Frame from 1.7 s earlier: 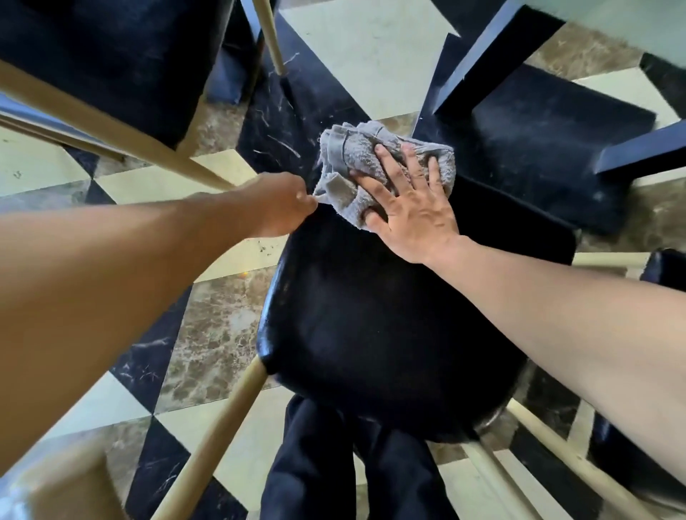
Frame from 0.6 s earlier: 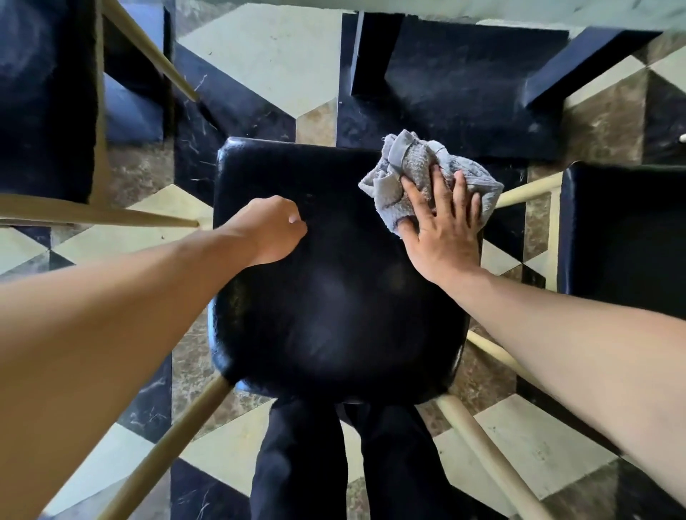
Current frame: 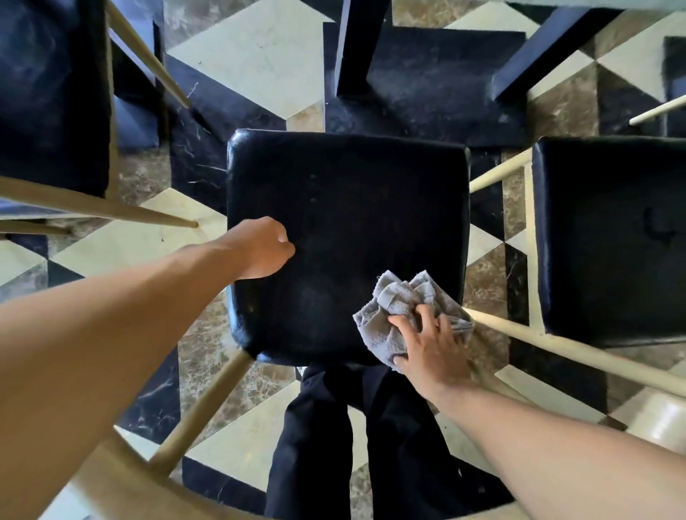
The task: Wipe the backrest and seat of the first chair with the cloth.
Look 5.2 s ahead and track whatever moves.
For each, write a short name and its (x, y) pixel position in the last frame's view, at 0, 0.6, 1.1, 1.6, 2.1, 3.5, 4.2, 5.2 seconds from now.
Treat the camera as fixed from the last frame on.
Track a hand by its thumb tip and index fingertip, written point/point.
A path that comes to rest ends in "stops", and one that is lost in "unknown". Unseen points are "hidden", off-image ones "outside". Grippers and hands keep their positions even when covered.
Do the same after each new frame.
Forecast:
gray cleaning cloth: (407, 316) (376, 319) (371, 183) (320, 252) (314, 335) (426, 243) (436, 171) outside
left hand: (284, 245)/(285, 257) (290, 255)/(289, 268) (293, 235)/(293, 249) (242, 242)/(245, 253) (252, 258)/(254, 270) (361, 216)/(357, 224) (382, 184)/(378, 192) (574, 318)/(548, 312)
right hand: (394, 361)/(392, 318) (370, 353)/(360, 324) (359, 205)/(352, 176) (305, 300)/(290, 265) (344, 371)/(312, 356) (493, 240)/(433, 241) (431, 168)/(451, 136) outside

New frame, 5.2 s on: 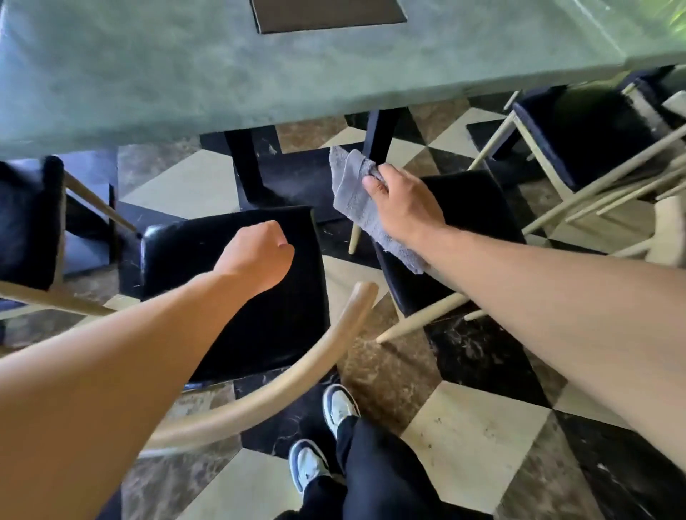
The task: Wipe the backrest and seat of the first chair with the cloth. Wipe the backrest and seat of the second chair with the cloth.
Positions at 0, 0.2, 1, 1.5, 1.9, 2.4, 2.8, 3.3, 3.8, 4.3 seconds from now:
gray cleaning cloth: (367, 206) (434, 228) (448, 264) (491, 292) (532, 291) (614, 286) (570, 294) (624, 280) (647, 232) (645, 222)
left hand: (276, 244)/(280, 251) (363, 237)/(364, 250) (415, 253)/(418, 264) (430, 226)/(429, 246) (499, 232)/(494, 261) (489, 231)/(483, 260) (493, 232)/(481, 265) (492, 235)/(479, 266) (491, 237)/(479, 269) (610, 248)/(608, 281)
right hand: (371, 177)/(380, 187) (446, 197)/(442, 207) (420, 260)/(437, 247) (497, 307)/(512, 288) (515, 272)/(525, 292) (627, 264)/(633, 282) (564, 276)/(565, 296) (638, 258)/(640, 277) (643, 216)/(661, 229) (643, 205)/(661, 225)

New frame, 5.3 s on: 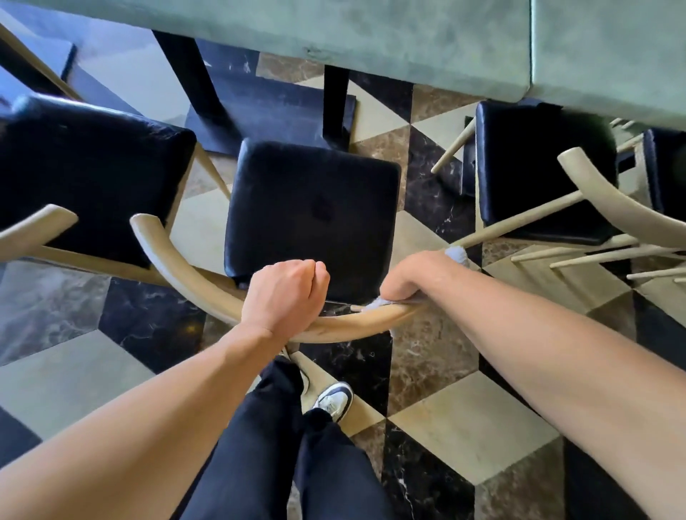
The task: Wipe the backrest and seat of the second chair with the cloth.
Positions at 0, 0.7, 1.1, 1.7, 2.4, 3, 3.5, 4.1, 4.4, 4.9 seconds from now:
gray cleaning cloth: (413, 284) (378, 305) (380, 304) (373, 306) (202, 268) (213, 279) (219, 278) (344, 216) (388, 186) (371, 173)
left hand: (318, 260)/(304, 294) (302, 256)/(296, 261) (291, 255)/(284, 263) (294, 260)/(290, 269) (182, 172)/(182, 184) (172, 175)/(173, 192) (168, 174)/(170, 191) (247, 172)/(244, 188) (261, 188)/(258, 198) (258, 183)/(243, 170)
right hand: (393, 299)/(407, 312) (387, 304)/(386, 308) (390, 307)/(393, 312) (379, 308)/(375, 310) (188, 238)/(174, 250) (200, 253)/(191, 260) (202, 251)/(208, 265) (350, 191)/(356, 194) (387, 172)/(403, 174) (368, 150)/(375, 148)

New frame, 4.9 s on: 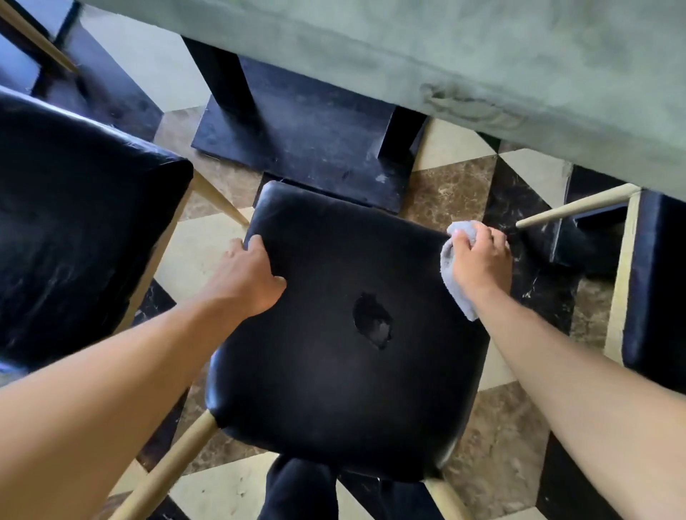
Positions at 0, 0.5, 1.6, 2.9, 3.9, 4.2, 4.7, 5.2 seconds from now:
gray cleaning cloth: (458, 266) (273, 198) (406, 233) (283, 238) (218, 368) (210, 303) (219, 407) (269, 292)
left hand: (274, 278)/(255, 246) (199, 218)/(198, 213) (298, 242)/(301, 251) (182, 258)/(196, 263) (161, 305)/(169, 321) (152, 355)/(159, 342) (124, 379)/(142, 374) (144, 346)/(159, 350)
right hand: (461, 233)/(470, 224) (265, 180)/(276, 176) (408, 259)/(420, 231) (277, 280)/(282, 246) (239, 375)/(233, 370) (204, 311)/(207, 295) (237, 416)/(234, 415) (289, 318)/(277, 295)

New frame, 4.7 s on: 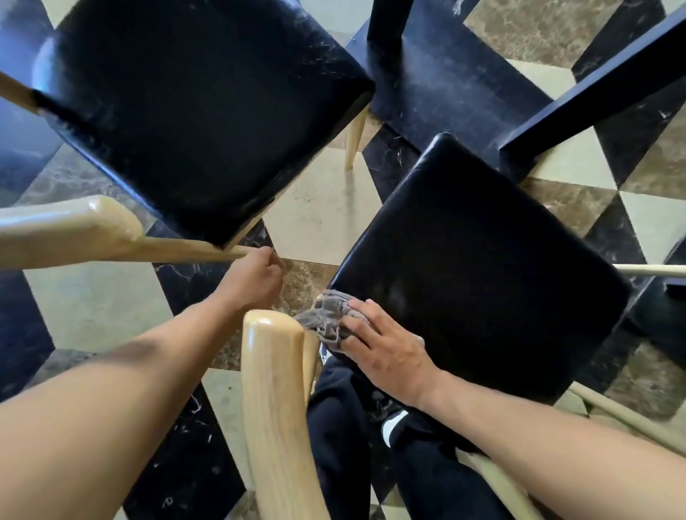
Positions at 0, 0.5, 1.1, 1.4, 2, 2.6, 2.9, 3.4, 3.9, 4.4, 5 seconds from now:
gray cleaning cloth: (338, 322) (413, 237) (451, 349) (522, 310) (559, 386) (484, 451) (465, 427) (402, 332) (466, 426) (390, 375) (387, 223)
left hand: (273, 264)/(282, 266) (313, 242)/(320, 250) (410, 268)/(402, 277) (453, 324)/(445, 335) (498, 355)/(484, 366) (505, 371)/(496, 381) (480, 352)/(468, 363) (402, 285)/(383, 285) (381, 254)/(361, 263) (323, 265)/(314, 272) (299, 249)/(295, 259)
right hand: (355, 336)/(346, 334) (421, 268)/(421, 243) (481, 375)/(474, 359) (510, 350)/(522, 319) (575, 402)/(580, 376) (497, 476)/(484, 454) (469, 466)/(454, 454) (411, 351)/(393, 332) (469, 483)/(448, 466) (366, 386)/(360, 381) (382, 211)/(399, 198)

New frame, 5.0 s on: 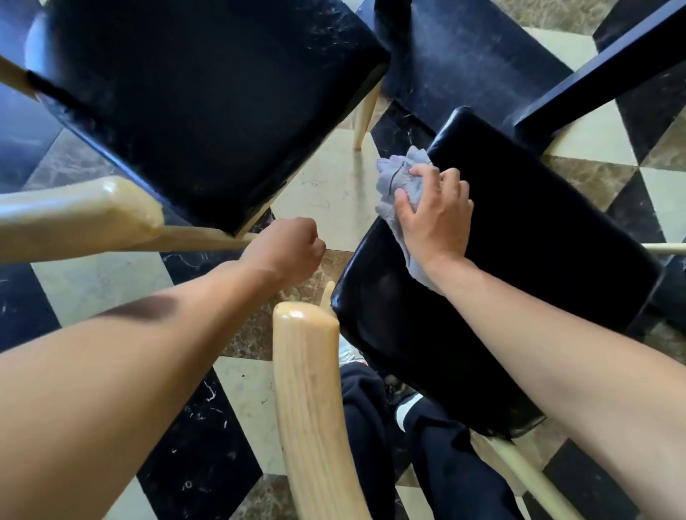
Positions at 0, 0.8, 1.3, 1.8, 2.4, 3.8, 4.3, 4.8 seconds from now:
gray cleaning cloth: (405, 206) (431, 152) (574, 239) (600, 288) (628, 286) (652, 262) (661, 271) (473, 342)
left hand: (315, 235)/(311, 246) (338, 205)/(340, 222) (459, 166)/(444, 183) (552, 241)/(539, 255) (572, 272)/(554, 284) (580, 290)/(566, 300) (494, 258)/(490, 273) (448, 254)/(439, 270)
right hand: (400, 193)/(418, 179) (422, 144)/(432, 140) (616, 195)/(605, 202) (598, 287)/(614, 273) (627, 300)/(638, 277) (658, 263)/(656, 255) (643, 258)/(644, 253) (455, 374)/(436, 343)

